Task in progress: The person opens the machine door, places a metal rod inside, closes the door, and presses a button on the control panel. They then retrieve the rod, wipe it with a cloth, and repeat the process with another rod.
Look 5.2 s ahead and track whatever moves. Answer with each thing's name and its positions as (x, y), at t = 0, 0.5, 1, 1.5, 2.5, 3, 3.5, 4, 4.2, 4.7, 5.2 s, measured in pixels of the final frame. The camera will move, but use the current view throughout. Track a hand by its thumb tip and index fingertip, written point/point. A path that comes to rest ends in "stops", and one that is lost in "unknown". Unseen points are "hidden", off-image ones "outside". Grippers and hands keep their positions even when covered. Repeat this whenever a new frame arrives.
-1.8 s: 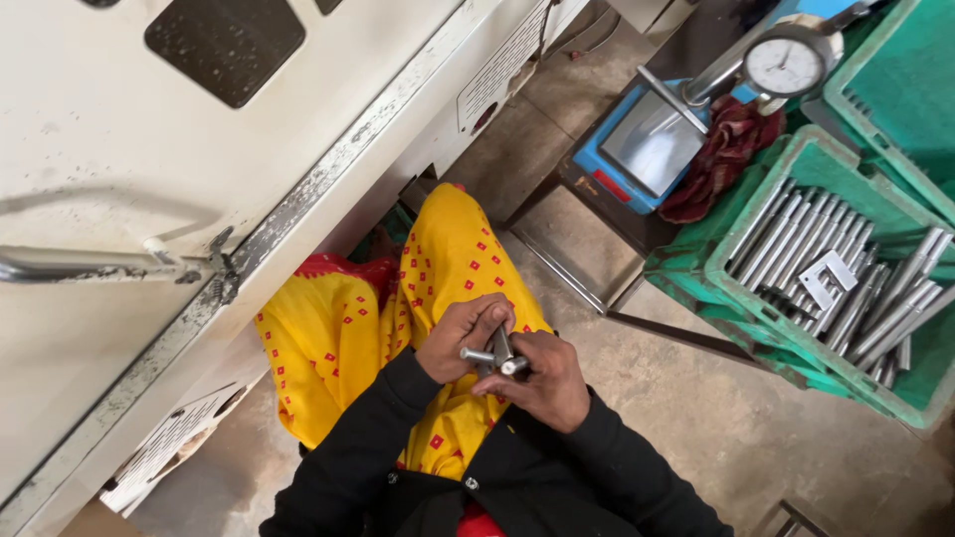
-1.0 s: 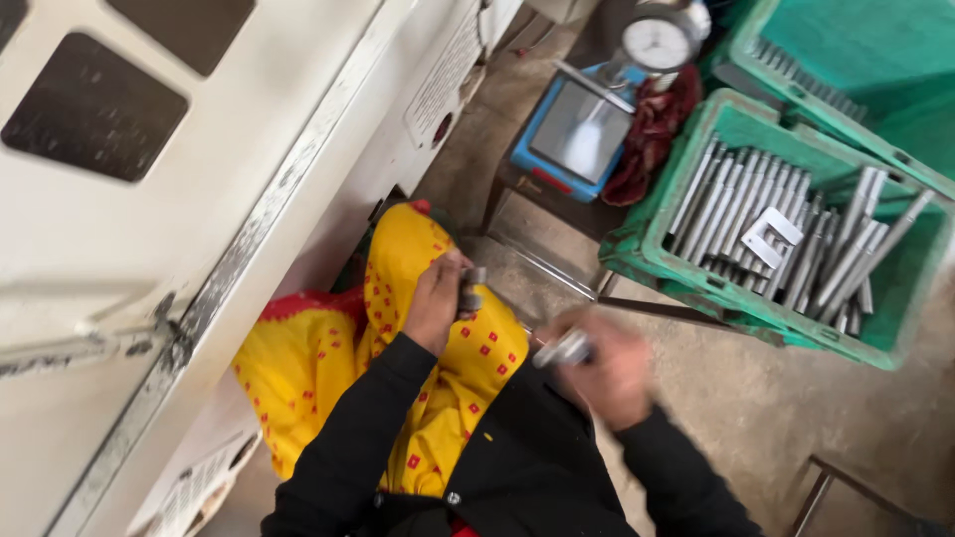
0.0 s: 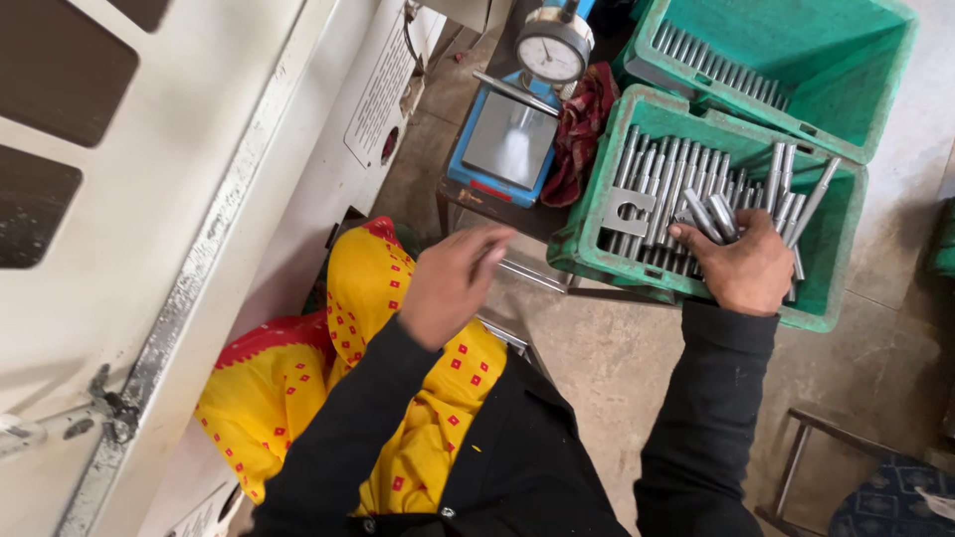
pair of steel rods: (712, 219) (490, 306) (392, 352) (385, 366) (392, 343) (392, 340) (370, 367) (394, 366) (389, 352) (370, 356) (376, 362)
square metal snap gauge: (535, 292) (444, 331) (367, 366) (354, 384) (351, 387) (338, 379) (346, 375) (349, 375) (352, 379) (340, 391) (326, 384)
left hand: (501, 250)/(507, 231) (426, 311)/(453, 290) (351, 335)/(382, 339) (338, 345)/(374, 355) (346, 350)/(370, 352) (327, 350)/(352, 345) (332, 351)/(363, 350) (329, 353)/(364, 351) (332, 351)/(361, 350) (327, 364)/(361, 350) (303, 359)/(348, 347)
right hand: (682, 227)/(738, 225) (489, 324)/(487, 300) (402, 366)/(396, 343) (395, 380)/(391, 365) (393, 374)/(367, 336) (397, 358)/(396, 353) (382, 383)/(375, 356) (382, 394)/(398, 369) (384, 375)/(379, 346) (378, 381)/(360, 340) (385, 370)/(388, 362)

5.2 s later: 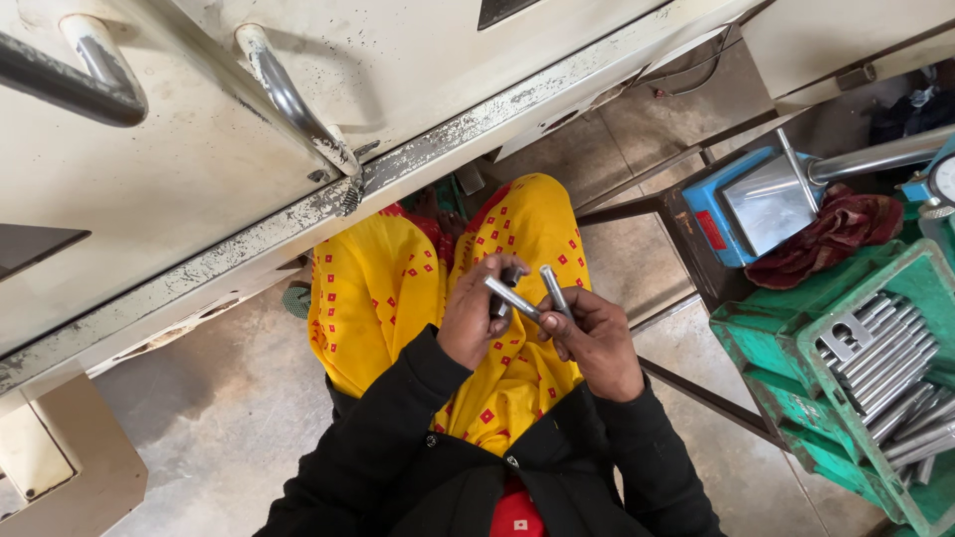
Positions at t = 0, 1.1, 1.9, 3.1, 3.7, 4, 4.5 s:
pair of steel rods: (537, 303) (563, 318) (535, 302) (608, 366) (893, 378) outside (910, 263)
square metal snap gauge: (504, 292) (517, 305) (517, 307) (561, 340) (541, 285) (509, 281) (470, 268)
left hand: (489, 257)/(525, 275) (508, 273)/(532, 287) (509, 278)/(531, 295) (570, 295)/(582, 307) (548, 252)/(558, 262) (516, 250)/(524, 259) (474, 240)/(482, 246)
right hand: (546, 316)/(542, 310) (526, 323)/(545, 309) (541, 323)/(548, 294) (576, 362)/(590, 365) (890, 366)/(891, 360) outside (900, 279)/(914, 270)

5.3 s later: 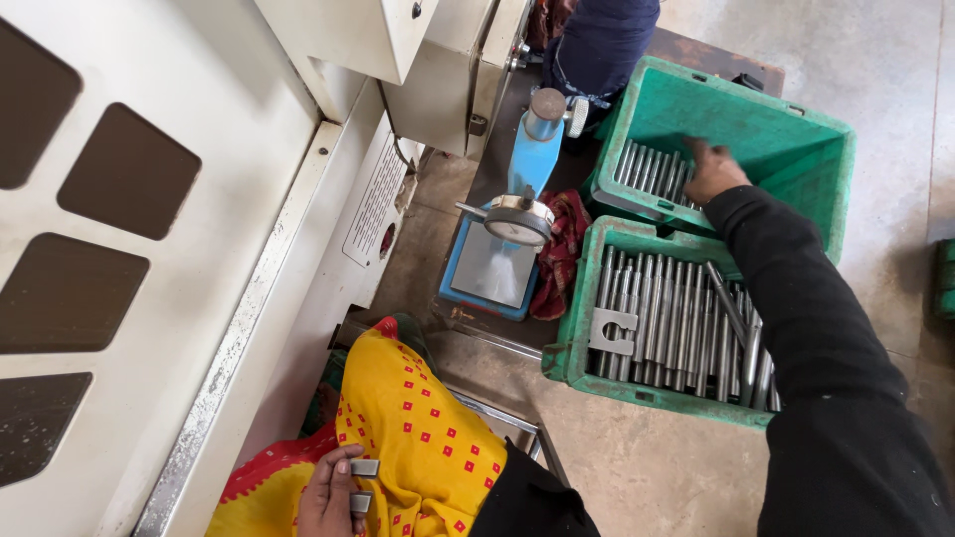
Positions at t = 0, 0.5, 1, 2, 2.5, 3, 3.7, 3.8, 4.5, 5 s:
square metal snap gauge: (361, 485) (362, 491) (325, 508) outside outside (550, 395) (680, 330) stops
steel rod: hidden hidden hidden (710, 331) outside outside outside outside outside outside
steel rod: hidden hidden hidden (724, 339) outside outside outside outside outside outside
dark red striped cloth: (558, 254) (558, 254) (558, 254) (558, 254) (558, 254) (558, 254) (556, 253) (556, 244) outside outside
left hand: (341, 461)/(359, 453) (344, 465)/(360, 458) (305, 484)/(323, 473) (311, 522)/(330, 504) (385, 510)/(412, 504) (353, 523)/(383, 514) outside outside outside outside/(257, 535)
right hand: (685, 180)/(681, 132) (685, 176)/(676, 129) (753, 285)/(780, 279) (678, 331)/(684, 322) outside (603, 400)/(578, 392) (564, 233)/(562, 199) (562, 223)/(568, 207) outside outside/(319, 511)

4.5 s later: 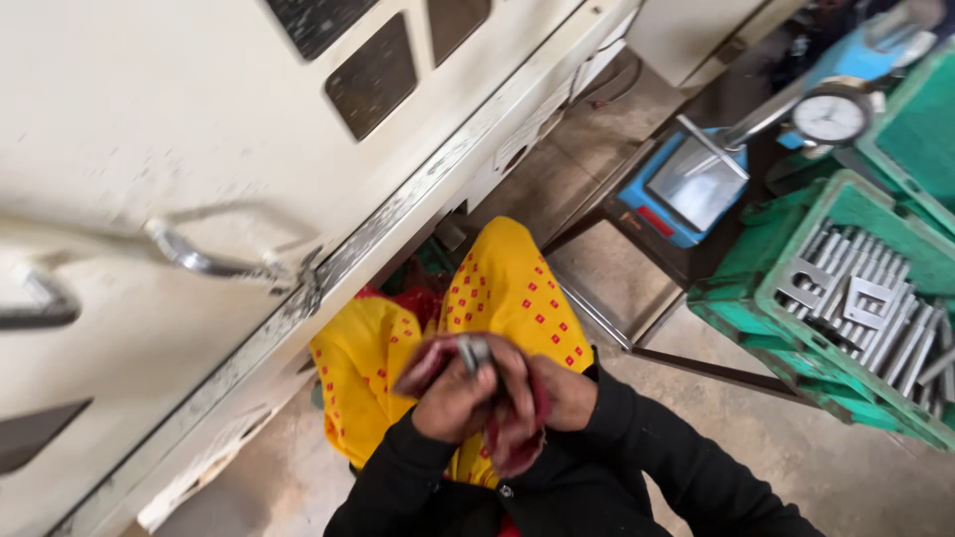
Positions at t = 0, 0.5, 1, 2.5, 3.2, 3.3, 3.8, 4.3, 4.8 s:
steel rod: (469, 357) (437, 356) (440, 389) (451, 460) (423, 357) (422, 353) (409, 377) (371, 384) (394, 391)
steel rod: (480, 352) (448, 347) (448, 381) (468, 460) (428, 353) (427, 348) (420, 370) (380, 374) (403, 382)
dark red striped cloth: (492, 400) (500, 341) (501, 371) (531, 444) (468, 336) (466, 334) (481, 389) (704, 182) (652, 258)
left hand: (481, 364)/(510, 361) (412, 309)/(438, 296) (437, 376)/(453, 362) (438, 439)/(491, 418) (407, 359)/(441, 319) (413, 359)/(443, 321) (437, 382)/(444, 352) (365, 349)/(364, 331) (389, 358)/(390, 340)
right hand: (504, 406)/(481, 376) (517, 352)/(501, 297) (492, 384)/(480, 354) (519, 471)/(476, 416) (443, 409)/(440, 334) (438, 399)/(438, 337) (475, 409)/(438, 371) (657, 193)/(690, 180) (687, 241)/(686, 214)

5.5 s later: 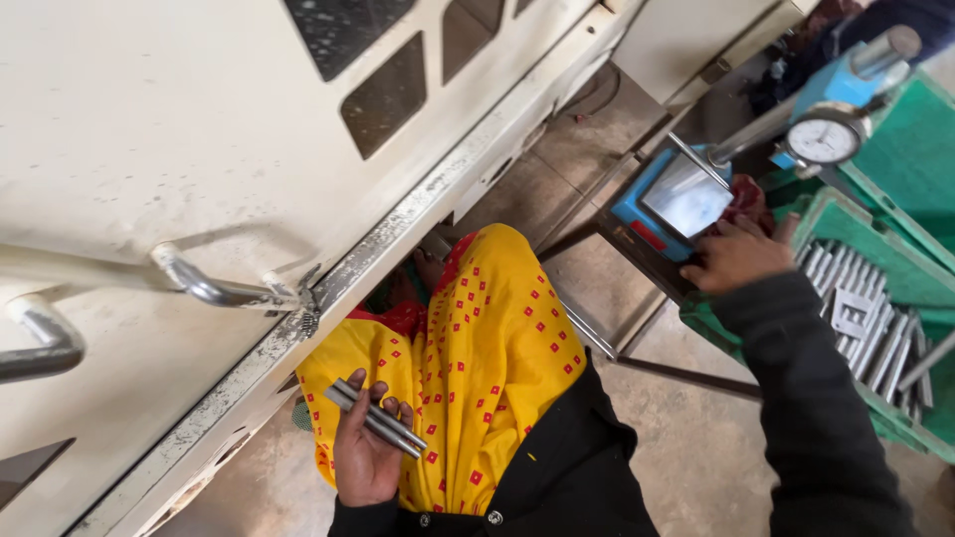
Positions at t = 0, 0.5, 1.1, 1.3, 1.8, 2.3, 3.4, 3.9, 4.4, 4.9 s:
steel rod: (373, 424) (399, 391) (345, 429) (324, 445) (262, 511) (298, 496) (322, 511) outside (87, 319) (120, 303)
steel rod: (382, 413) (406, 380) (345, 410) (306, 444) (234, 521) (275, 508) (835, 272) (419, 266) (301, 252) (313, 246)
dark red striped cloth: (742, 206) (721, 240) (721, 240) (721, 240) (721, 240) (721, 240) (721, 240) (721, 240) hidden hidden
cream sliding machine door with short handle: (269, 127) (269, 127) (269, 127) (269, 127) (269, 127) (269, 127) (269, 127) (269, 127) outside outside
cream sliding machine door with long handle: (97, 388) (97, 388) (97, 388) (97, 388) (97, 388) (97, 388) (97, 388) (97, 388) outside outside
left hand: (360, 394)/(359, 373) (391, 373)/(383, 349) (313, 425)/(316, 399) (292, 441)/(297, 419) (225, 518)/(226, 498) (274, 506)/(265, 478) (265, 504)/(318, 504) (36, 471)/outside (76, 269)/(176, 232) (122, 249)/(184, 226)
right hand: (686, 271)/(700, 246) (607, 290)/(605, 280) (374, 448)/(355, 406) (322, 484)/(287, 447) outside (317, 505)/(286, 482) (807, 248)/(794, 254) (418, 242)/(392, 247) (274, 223)/(274, 242) (299, 218)/(297, 237)

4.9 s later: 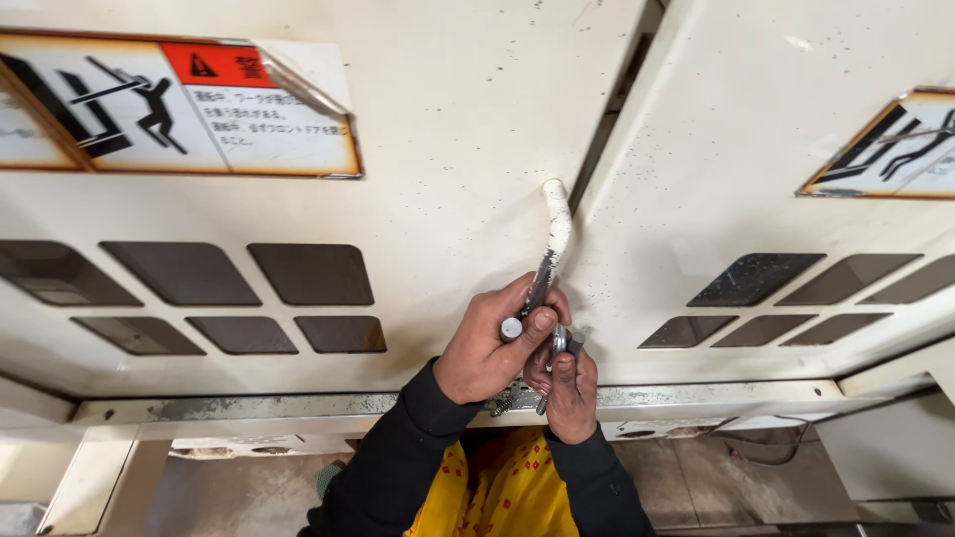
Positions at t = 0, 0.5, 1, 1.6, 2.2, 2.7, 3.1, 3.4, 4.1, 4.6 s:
steel rod: (510, 328) (509, 329) (503, 330) (502, 330) (521, 347) (520, 345) (505, 346) (505, 346) (493, 340) (495, 341)
steel rod: (555, 376) (554, 381) (551, 383) (556, 387) (559, 388) (560, 389) (560, 388) (562, 389) (564, 391) (579, 389)
cream sliding machine door with long handle: (306, 209) (304, 209) (303, 213) (295, 208) (302, 211) (304, 212) (304, 214) (308, 216) (309, 216) (288, 215)
left hand: (554, 313)/(559, 320) (555, 315)/(560, 317) (549, 318)/(557, 317) (549, 315)/(553, 314) (555, 309)/(558, 303) (560, 311)/(560, 301) (547, 321)/(562, 300) (547, 323)/(564, 300) (540, 327)/(560, 305) (542, 325)/(554, 301)
right hand: (571, 356)/(544, 363) (561, 360)/(537, 366) (557, 368)/(532, 372) (564, 365)/(538, 370) (569, 369)/(544, 375) (570, 371)/(546, 375) (574, 371)/(547, 374) (576, 373)/(548, 376) (578, 373)/(548, 374) (592, 371)/(564, 370)

